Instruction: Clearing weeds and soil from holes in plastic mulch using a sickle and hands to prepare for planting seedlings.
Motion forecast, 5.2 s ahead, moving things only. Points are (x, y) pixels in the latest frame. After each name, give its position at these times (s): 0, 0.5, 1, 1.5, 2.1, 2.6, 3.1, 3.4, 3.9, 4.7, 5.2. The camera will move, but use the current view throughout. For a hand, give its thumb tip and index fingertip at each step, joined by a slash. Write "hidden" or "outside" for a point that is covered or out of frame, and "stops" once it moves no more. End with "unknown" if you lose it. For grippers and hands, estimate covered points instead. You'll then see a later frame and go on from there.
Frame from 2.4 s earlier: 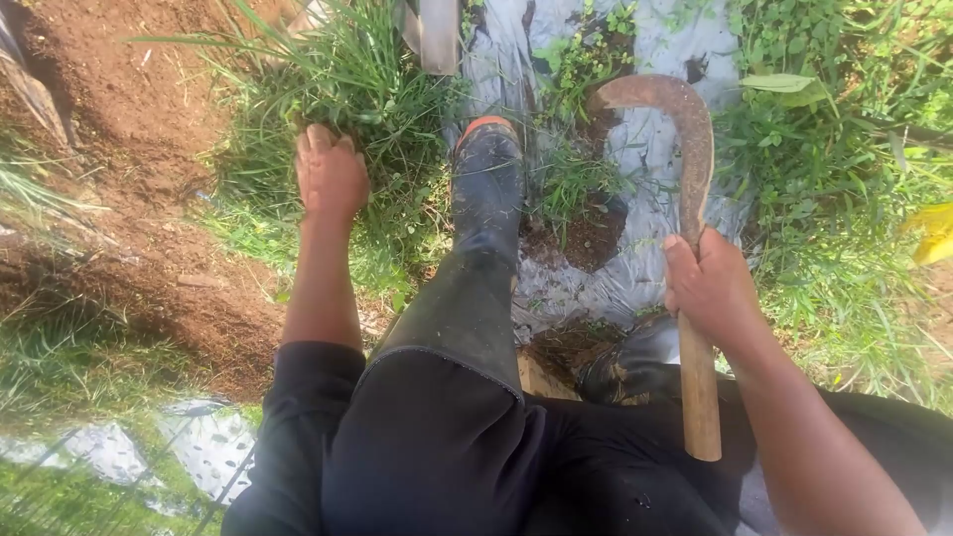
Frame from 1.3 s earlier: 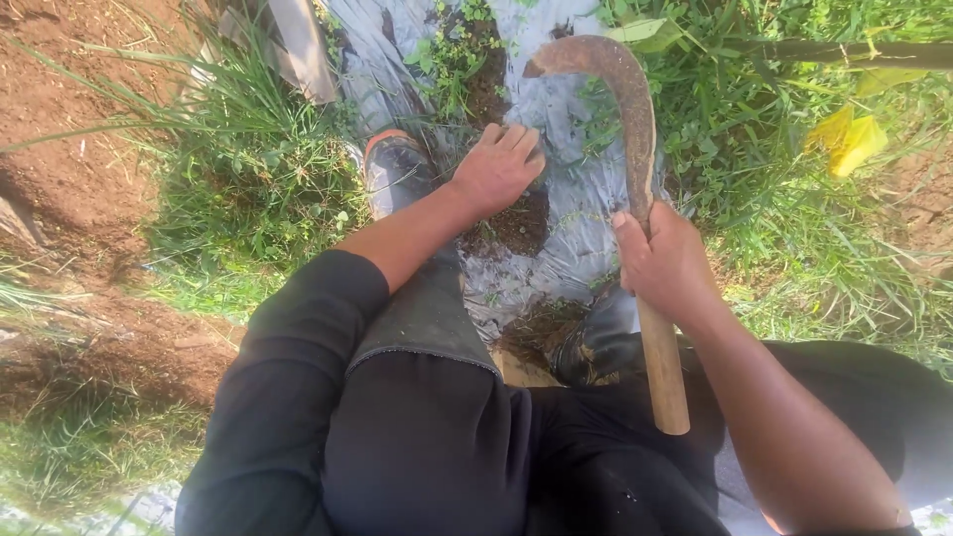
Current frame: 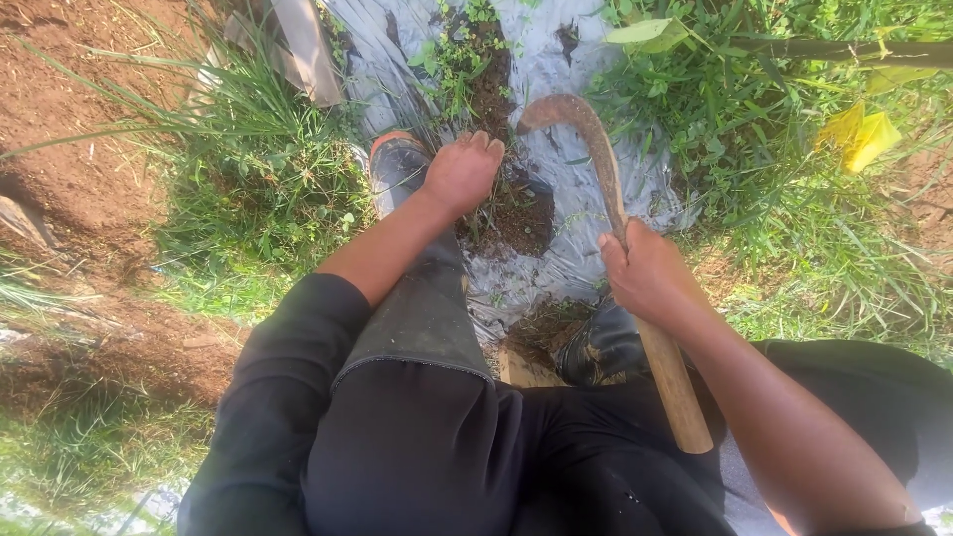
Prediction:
sickle with wooden handle: (619, 226) (616, 226) (614, 222) (621, 217) (614, 226) (608, 228) (614, 214) (621, 206) (599, 231) (612, 216) (605, 214)
left hand: (494, 161)/(489, 162) (488, 161)/(490, 154) (480, 181)/(475, 181) (502, 160)/(499, 155) (517, 181)/(496, 176) (496, 169)/(486, 158) (492, 168)/(482, 171) stops
right hand: (597, 241)/(619, 263) (589, 245)/(609, 263) (593, 242)/(617, 259) (604, 238)/(626, 254) (592, 245)/(617, 265) (589, 245)/(612, 265) (588, 236)/(604, 257) (603, 229)/(618, 253) (577, 255)/(599, 271) (595, 233)/(609, 254) (583, 241)/(595, 261)

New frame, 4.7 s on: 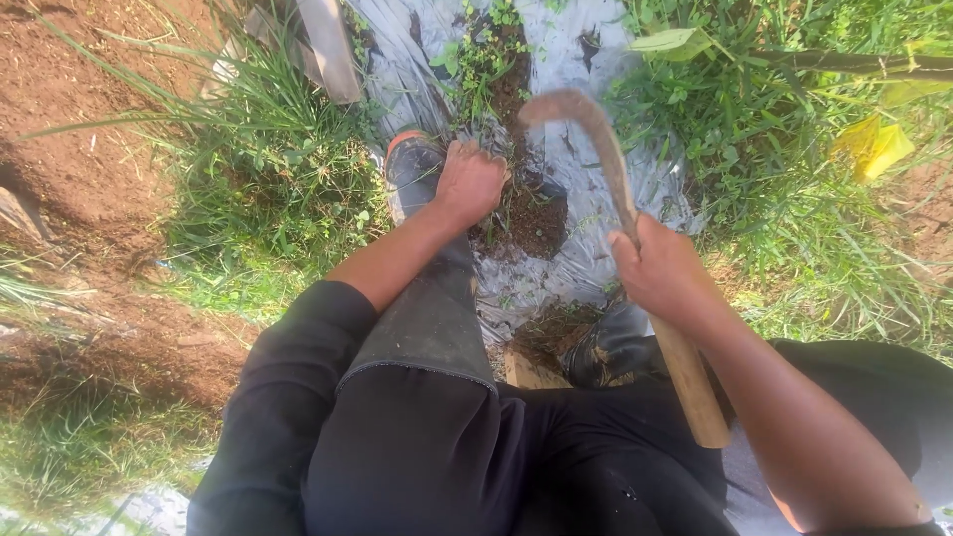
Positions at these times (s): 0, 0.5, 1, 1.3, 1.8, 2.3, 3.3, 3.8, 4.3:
sickle with wooden handle: (628, 219) (622, 217) (612, 237) (624, 219) (615, 234) (624, 216) (616, 236) (616, 227) (615, 223)
tuft of grassy weeds: (503, 191) (501, 192) (499, 190) (499, 189) (498, 189) (494, 193) (483, 165) (476, 162) (460, 158)
left hand: (502, 176)/(492, 179) (499, 175)/(492, 179) (498, 182)/(486, 183) (497, 177)/(487, 186) (496, 180)/(484, 184) (487, 186)/(476, 190) (494, 179)/(485, 190) stops
right hand: (612, 235)/(624, 256) (601, 242)/(611, 263) (591, 258)/(609, 274) (603, 235)/(617, 259) (596, 260)/(613, 278) (601, 240)/(622, 258) (600, 259)/(621, 277) (596, 256)/(611, 272) (592, 252)/(607, 269)

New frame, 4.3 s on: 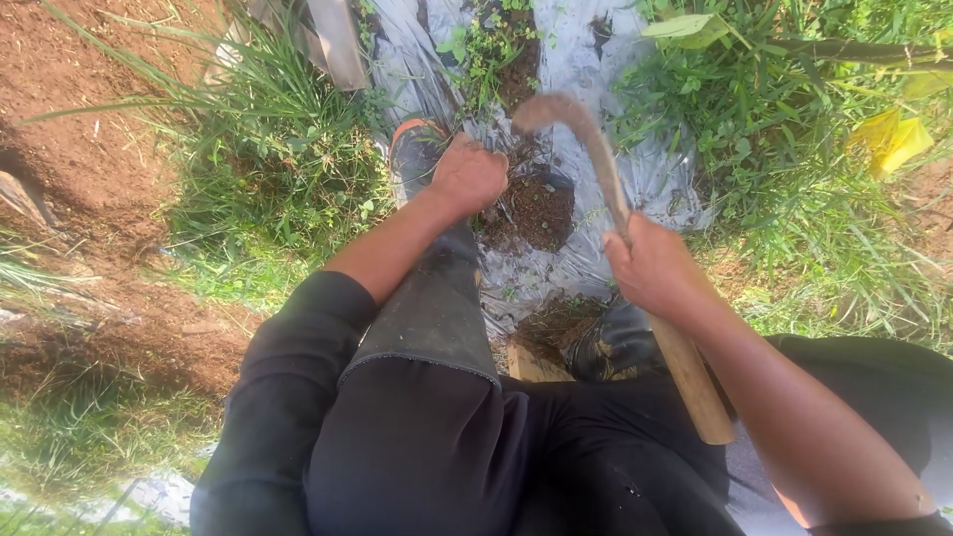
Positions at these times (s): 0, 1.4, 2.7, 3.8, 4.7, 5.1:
sickle with wooden handle: (621, 217) (627, 200) (637, 202) (635, 177) (661, 165) (665, 159)
tuft of grassy weeds: (465, 149) (330, 77) hidden hidden hidden hidden
handful of small leafy weeds: (487, 51) (487, 51) (487, 51) (487, 51) (487, 51) (495, 21)
left hand: (499, 178)/(491, 182) (326, 82)/(343, 105) (501, 185)/(496, 182) (320, 183)/(304, 200) (531, 100)/(517, 94) (514, 50)/(510, 55)
right hand: (596, 246)/(611, 264) (609, 214)/(635, 245) (625, 223)/(643, 254) (614, 201)/(631, 231) (630, 190)/(652, 218) (634, 184)/(654, 217)

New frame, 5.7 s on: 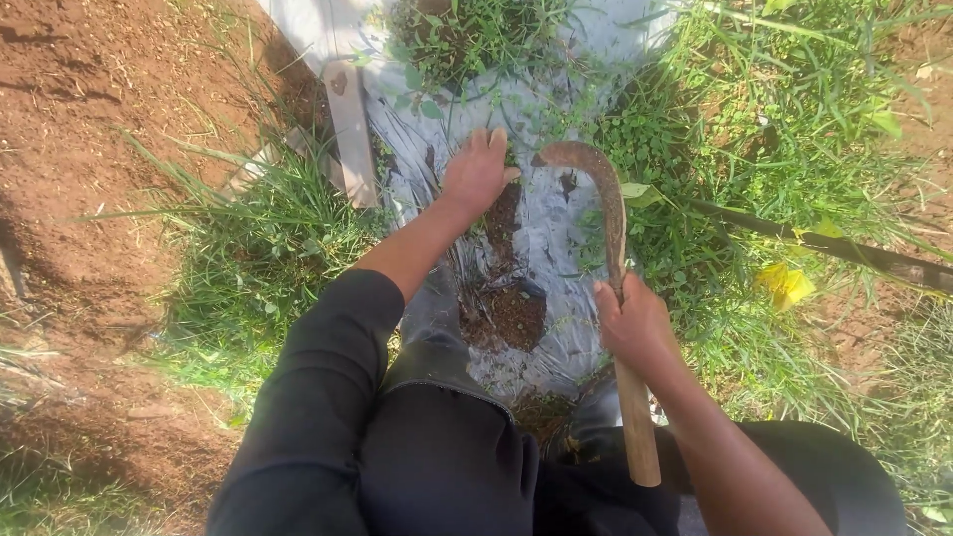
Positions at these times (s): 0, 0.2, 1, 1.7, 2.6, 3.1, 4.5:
handful of small leafy weeds: (485, 156) (488, 150) (436, 178) (485, 153) (496, 165) (424, 185) (466, 163)
left hand: (518, 169)/(497, 136) (511, 165)/(501, 147) (448, 186)/(439, 187) (503, 160)/(496, 155) (511, 178)/(503, 178) (430, 185)/(420, 185) (476, 159)/(473, 160)

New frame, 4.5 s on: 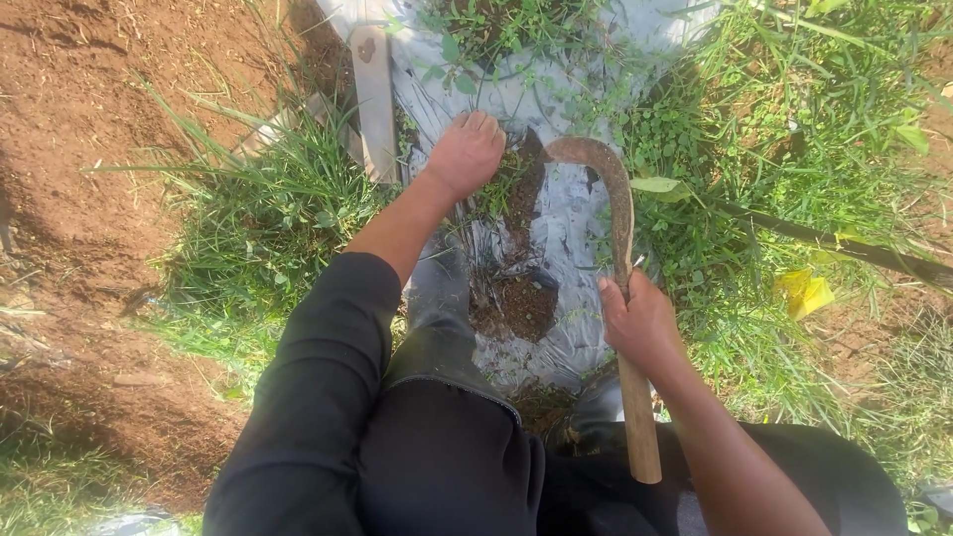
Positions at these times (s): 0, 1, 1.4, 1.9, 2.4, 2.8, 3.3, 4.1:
handful of small leafy weeds: (485, 146) (488, 153) (481, 157) (472, 163) (478, 163) (483, 173) (499, 161) (477, 163)
left hand: (496, 142)/(492, 143) (499, 144)/(501, 140) (485, 163)/(482, 164) (470, 186)/(477, 153) (481, 166)/(476, 171) (482, 189)/(484, 174) (506, 167)/(506, 162) (481, 174)/(484, 160)

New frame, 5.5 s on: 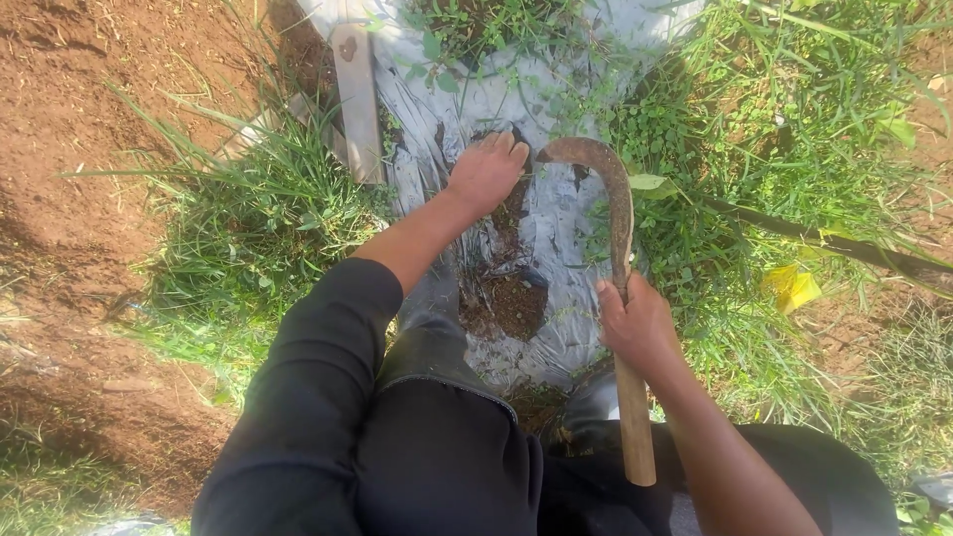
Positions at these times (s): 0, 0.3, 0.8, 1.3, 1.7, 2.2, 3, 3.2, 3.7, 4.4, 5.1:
sickle with wooden handle: (621, 272) (622, 274) (621, 279) (580, 295) (596, 286) (591, 284) (575, 278) (571, 273) stops
handful of small leafy weeds: (505, 156) (507, 151) (439, 160) (247, 258) hidden hidden hidden hidden hidden hidden hidden
left hand: (519, 169)/(512, 160) (519, 157)/(513, 159) (443, 162)/(442, 163) (278, 285)/(253, 250) (353, 243)/(331, 224) (503, 201)/(482, 160) (481, 186)/(478, 184) stops
right hand: (598, 289)/(607, 317) (594, 293)/(610, 322) (588, 299)/(609, 330) (562, 310)/(566, 351) (574, 299)/(578, 336) (574, 292)/(572, 328) (552, 293)/(559, 317) (547, 291)/(557, 312) stops

